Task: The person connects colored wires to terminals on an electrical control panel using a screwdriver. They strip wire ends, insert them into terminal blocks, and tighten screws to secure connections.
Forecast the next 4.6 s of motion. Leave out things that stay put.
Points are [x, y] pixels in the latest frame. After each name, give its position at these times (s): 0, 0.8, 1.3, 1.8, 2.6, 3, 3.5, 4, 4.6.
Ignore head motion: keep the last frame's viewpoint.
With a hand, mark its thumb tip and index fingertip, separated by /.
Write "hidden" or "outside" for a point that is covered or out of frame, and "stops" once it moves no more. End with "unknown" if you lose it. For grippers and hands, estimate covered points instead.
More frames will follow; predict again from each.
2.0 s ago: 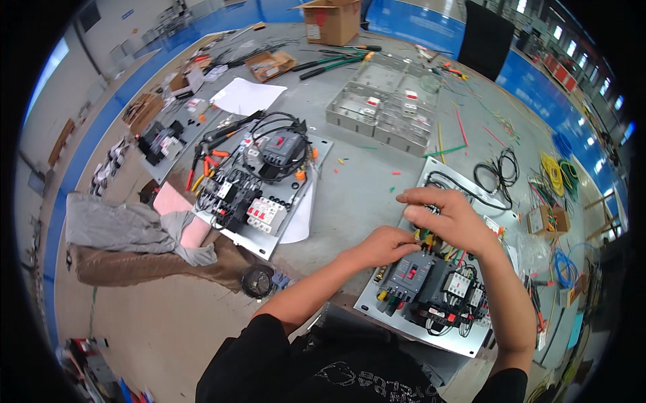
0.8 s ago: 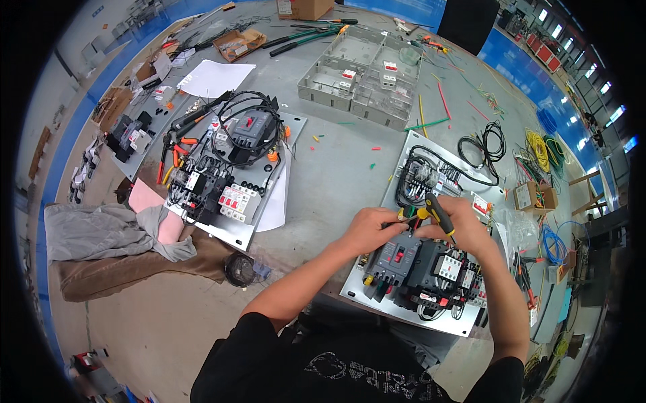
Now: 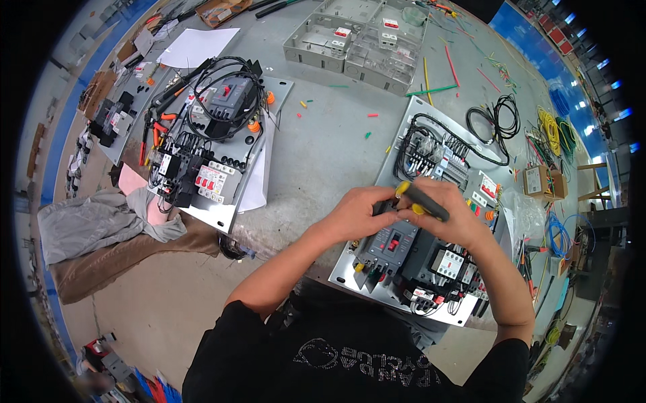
yellow and black T-handle hex key: [420, 204] [435, 201] [435, 204] [423, 206] [427, 195] [462, 170] [463, 129] [457, 148] [470, 194]
left hand: [398, 219]/[394, 202] [395, 216]/[397, 184] [389, 212]/[398, 184] [384, 204]/[399, 184] [385, 191]/[396, 175] [378, 215]/[386, 193] [398, 202]/[404, 184] [392, 215]/[400, 200] [401, 198]/[391, 201]
right hand: [403, 218]/[410, 206] [405, 212]/[421, 201] [402, 214]/[414, 204] [408, 207]/[415, 200] [414, 203]/[420, 192] [423, 192]/[425, 191] [433, 158]/[438, 167] [422, 185]/[432, 190] [426, 216]/[430, 208]

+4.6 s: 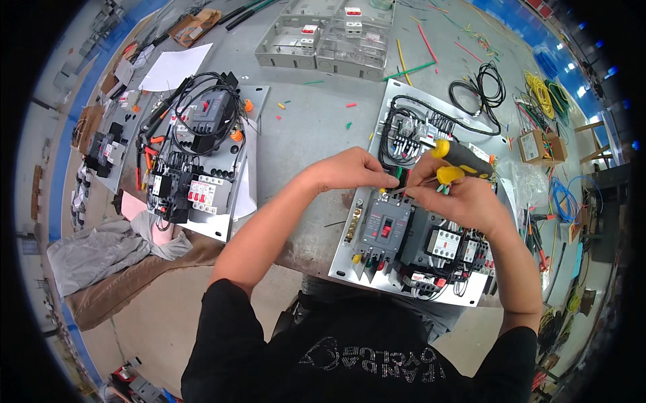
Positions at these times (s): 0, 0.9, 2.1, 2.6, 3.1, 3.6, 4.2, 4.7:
yellow and black T-handle hex key: [454, 167] [419, 154] [415, 142] [410, 164] [416, 169] [407, 183] [422, 185] [405, 199]
short yellow wire: [384, 189] [383, 181] [384, 177] [384, 166] stops
left hand: [390, 184]/[381, 188] [393, 168]/[382, 175] [396, 160]/[385, 171] [388, 172]/[378, 178] [389, 178]/[383, 180] stops
right hand: [411, 197]/[414, 188] [401, 182]/[402, 171] [393, 173]/[395, 163] [392, 186]/[395, 176] [392, 188]/[395, 180] [392, 190]/[386, 175] [392, 187]/[387, 173] [394, 197]/[395, 185]

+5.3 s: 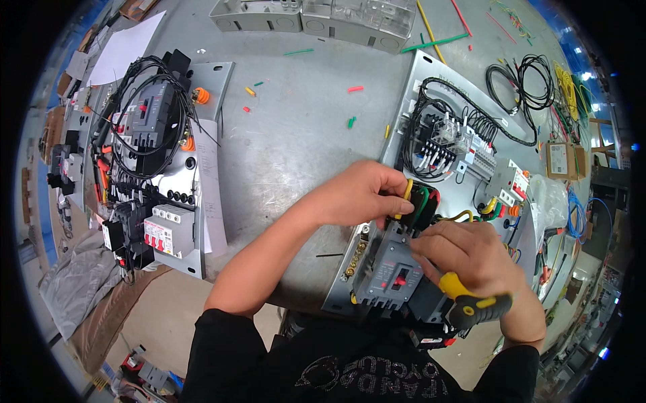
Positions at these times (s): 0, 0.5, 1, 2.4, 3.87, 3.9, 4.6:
yellow and black T-handle hex key: [462, 296] [459, 327] [458, 327] [463, 319] [465, 246] [467, 241] [467, 265]
left hand: [409, 210]/[405, 210] [407, 217]/[403, 210] [407, 220]/[397, 211] [406, 218]/[396, 213] [409, 206]/[415, 185] stops
right hand: [426, 263]/[423, 253] [417, 263]/[433, 258] [419, 266]/[426, 259] [420, 262]/[429, 260] [473, 287]/[485, 239] [471, 284]/[483, 226] [480, 262]/[480, 191]

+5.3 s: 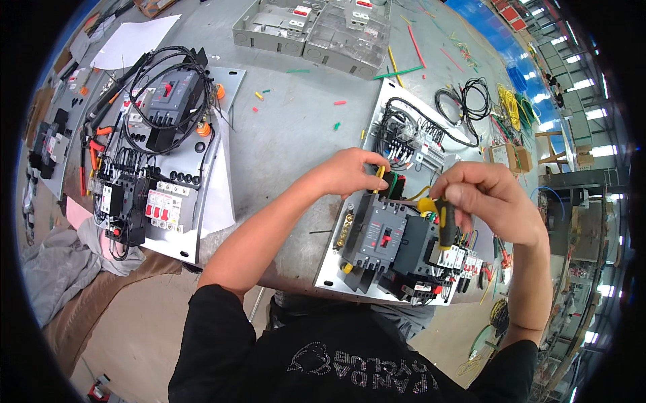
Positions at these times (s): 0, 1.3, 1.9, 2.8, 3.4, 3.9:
yellow and black T-handle hex key: [436, 211] [438, 197] [440, 199] [441, 203] [441, 189] [434, 199]
right hand: [447, 197]/[435, 191] [449, 210]/[433, 180] [449, 227]/[443, 171] [440, 190]/[438, 146] [447, 178]/[445, 168] [440, 209]/[440, 161]

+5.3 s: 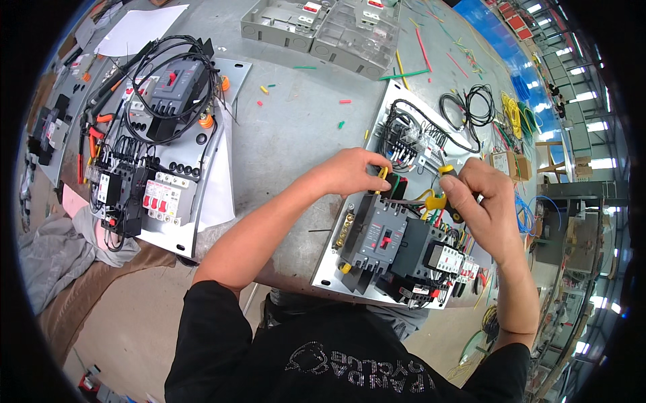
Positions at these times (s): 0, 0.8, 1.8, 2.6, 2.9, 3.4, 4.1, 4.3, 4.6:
yellow and black T-handle hex key: [440, 200] [434, 187] [441, 196] [438, 197] [442, 205] [431, 191] [425, 184] [436, 193] [435, 191]
short yellow wire: [384, 174] [384, 174] [385, 175] [384, 174] [384, 173] [385, 174] [382, 186] stops
left hand: [386, 189]/[387, 174] [386, 188]/[388, 174] [387, 189]/[388, 173] [387, 189]/[388, 174] [387, 188]/[388, 173] [383, 187]/[387, 173] [379, 171]/[378, 174] [380, 169]/[376, 169] [408, 137]/[406, 123]
right hand: [444, 190]/[460, 197] [444, 190]/[459, 187] [432, 176]/[456, 197] [436, 197]/[466, 211] [457, 211]/[443, 182] [431, 208]/[452, 193] [426, 194]/[410, 165] [437, 232]/[418, 169] [433, 217]/[434, 166]

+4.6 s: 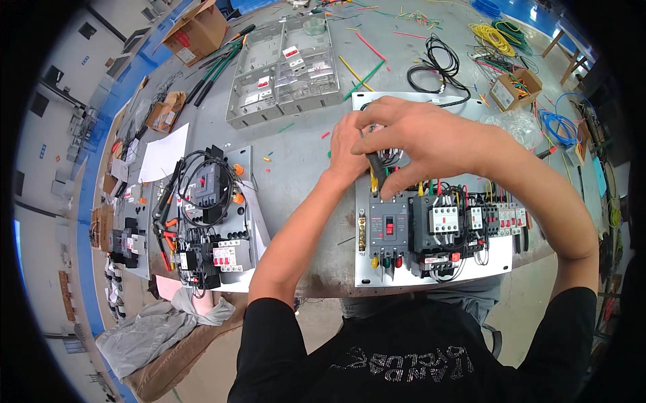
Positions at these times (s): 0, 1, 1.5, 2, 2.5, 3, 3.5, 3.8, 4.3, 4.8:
yellow and black T-handle hex key: [378, 171] [350, 163] [373, 172] [379, 185] [382, 183] [359, 196] [370, 181] [372, 180] [362, 189] [353, 182]
left hand: [381, 133]/[374, 123] [394, 147]/[382, 119] [400, 142]/[383, 108] [397, 148]/[384, 111] [398, 141]/[384, 109] [399, 140]/[389, 110] [392, 139]/[381, 110] [399, 142]/[387, 112] [396, 142]/[385, 114] [385, 139]/[374, 114]
right hand: [393, 192]/[362, 154] [353, 178]/[350, 161] [371, 188]/[347, 165] [409, 210]/[364, 172] [393, 206]/[376, 170] [393, 220]/[368, 192] [370, 199]/[368, 177] [381, 213]/[342, 209] [361, 212]/[324, 185] [336, 204]/[323, 192]

